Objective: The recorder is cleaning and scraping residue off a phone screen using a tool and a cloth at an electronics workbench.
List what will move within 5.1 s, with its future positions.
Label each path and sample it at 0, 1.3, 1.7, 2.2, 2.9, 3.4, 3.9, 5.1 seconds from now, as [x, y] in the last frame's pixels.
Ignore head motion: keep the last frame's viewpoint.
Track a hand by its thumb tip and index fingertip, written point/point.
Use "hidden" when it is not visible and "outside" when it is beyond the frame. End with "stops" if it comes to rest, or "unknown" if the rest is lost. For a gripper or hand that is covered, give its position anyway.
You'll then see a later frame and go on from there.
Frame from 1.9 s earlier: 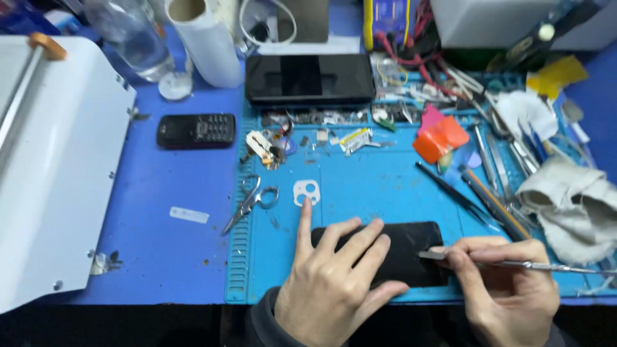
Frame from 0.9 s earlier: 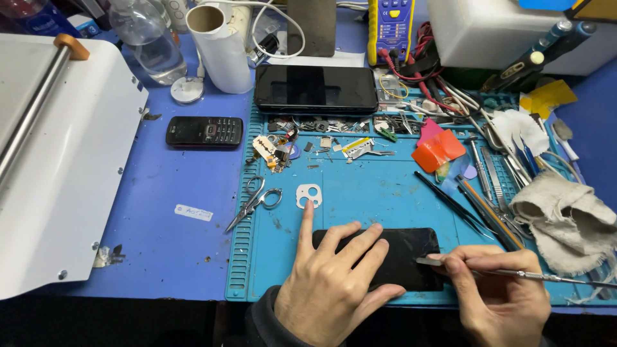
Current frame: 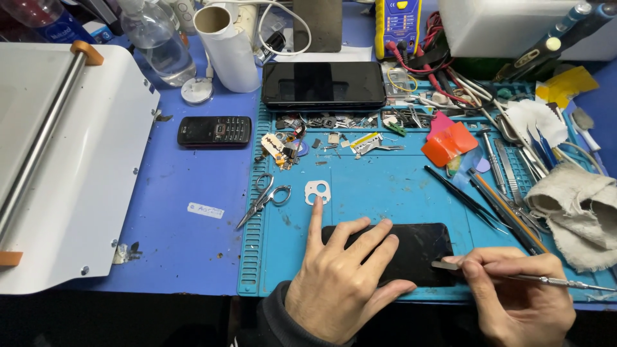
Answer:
metal scraper blade tool: [540, 280] [533, 277] [533, 279] [526, 275] [532, 278] [524, 274] [521, 272] [527, 277]

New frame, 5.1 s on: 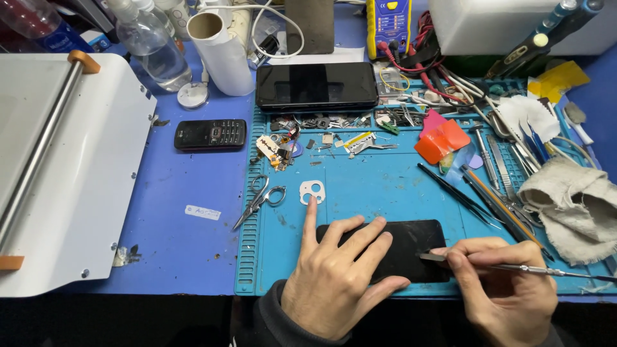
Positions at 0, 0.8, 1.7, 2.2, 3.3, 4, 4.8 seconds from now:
metal scraper blade tool: [523, 268] [522, 267] [525, 271] [527, 271] [467, 249] [466, 249] [510, 270]
left hand: [402, 285]/[386, 235] [403, 286]/[386, 235] [405, 289]/[387, 237] [405, 289]/[389, 238] [406, 290]/[386, 241] [404, 288]/[385, 240] [406, 294]/[393, 249]
right hand: [453, 257]/[478, 254] [454, 260]/[477, 255] [453, 263]/[477, 255] [455, 262]/[479, 257] [457, 254]/[469, 261] [452, 253]/[466, 261] [519, 270]/[532, 260]

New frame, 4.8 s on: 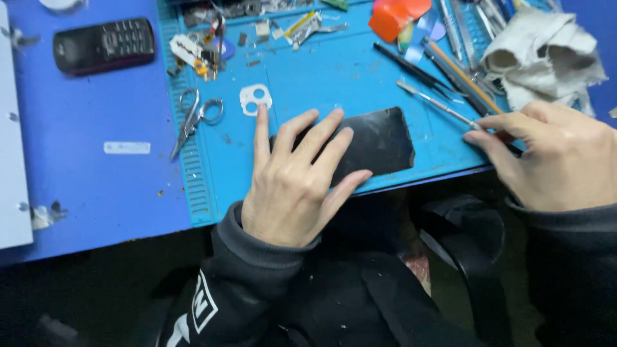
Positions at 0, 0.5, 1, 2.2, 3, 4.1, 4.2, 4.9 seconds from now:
metal scraper blade tool: [469, 122] [456, 105] stops
grey cleaning cloth: [542, 60] [521, 48] [499, 115] [338, 189] [352, 204] [469, 159] [462, 163] [443, 176]
left hand: [362, 176]/[344, 132] [364, 182]/[345, 139] [385, 206]/[361, 113] [303, 205]/[315, 209] [347, 192]/[337, 163] [353, 174]/[338, 120] [368, 186]/[339, 117] [365, 178]/[339, 121]
right hand: [474, 130]/[487, 118] [546, 49]/[548, 31] [612, 112]/outside [359, 212]/[357, 95] [370, 215]/[366, 208] [469, 176]/[441, 158] [455, 177]/[436, 166] [435, 192]/[411, 173]

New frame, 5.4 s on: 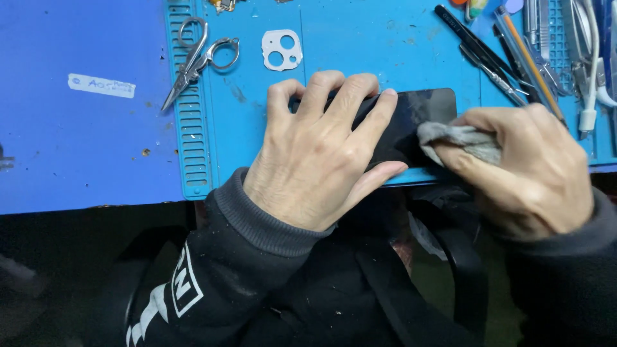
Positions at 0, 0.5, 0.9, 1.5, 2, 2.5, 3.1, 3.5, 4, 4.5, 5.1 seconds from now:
grey cleaning cloth: [459, 144] [478, 154] [455, 139] [467, 149] [455, 135] [447, 128] [463, 140] [441, 117] [443, 98] [458, 90] [424, 96]
left hand: [400, 173]/[385, 95] [397, 175]/[382, 97] [393, 175]/[376, 96] [396, 178]/[380, 98] [397, 180]/[380, 102] [397, 178]/[383, 97] [397, 179]/[382, 97] [398, 178]/[387, 96] [411, 178]/[407, 85] [410, 175]/[410, 82] [410, 170]/[409, 79]
right hand: [459, 166]/[442, 145] [461, 168]/[467, 159] [449, 162]/[435, 140] [451, 163]/[462, 151] [455, 164]/[440, 143] [454, 152]/[434, 133] [461, 166]/[451, 139] [447, 142]/[425, 119] [464, 137]/[443, 104] [480, 130]/[457, 91] [450, 144]/[428, 112]

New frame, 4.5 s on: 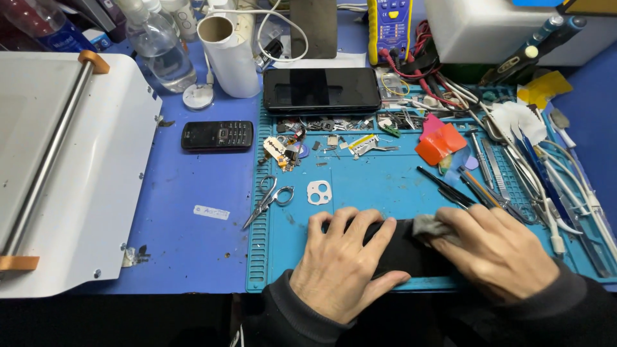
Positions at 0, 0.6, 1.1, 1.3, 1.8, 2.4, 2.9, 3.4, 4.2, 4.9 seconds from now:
grey cleaning cloth: [432, 228] [409, 232] [410, 227] [424, 239] [419, 250] [423, 253] [434, 255] [431, 248] stops
left hand: [404, 284]/[390, 222] [403, 280]/[388, 221] [403, 284]/[390, 224] [404, 284]/[390, 225] [401, 282]/[387, 225] [400, 282]/[386, 224] [398, 288]/[381, 229] [398, 290]/[380, 230] [398, 289]/[380, 229] [399, 283]/[384, 222]
right hand: [455, 255]/[431, 229] [435, 265]/[414, 242] [434, 259]/[415, 234] [450, 265]/[432, 249] [447, 282]/[428, 259] [452, 282]/[431, 264] [449, 278]/[429, 258] [435, 269]/[421, 251] [437, 267]/[428, 245] [455, 273]/[425, 244]

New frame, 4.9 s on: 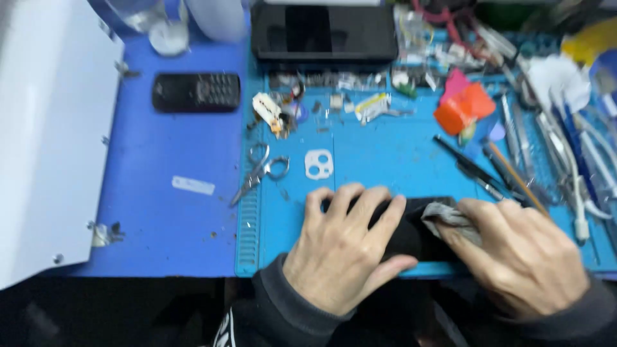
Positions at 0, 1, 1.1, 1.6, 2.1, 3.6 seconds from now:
grey cleaning cloth: [449, 221] [456, 206] [427, 222] [421, 221] [411, 209] [421, 212]
right hand: [471, 252]/[441, 219] [475, 235]/[450, 206] [452, 252]/[434, 230] [445, 251]/[430, 232] [437, 244]/[421, 222] [448, 248]/[430, 224]

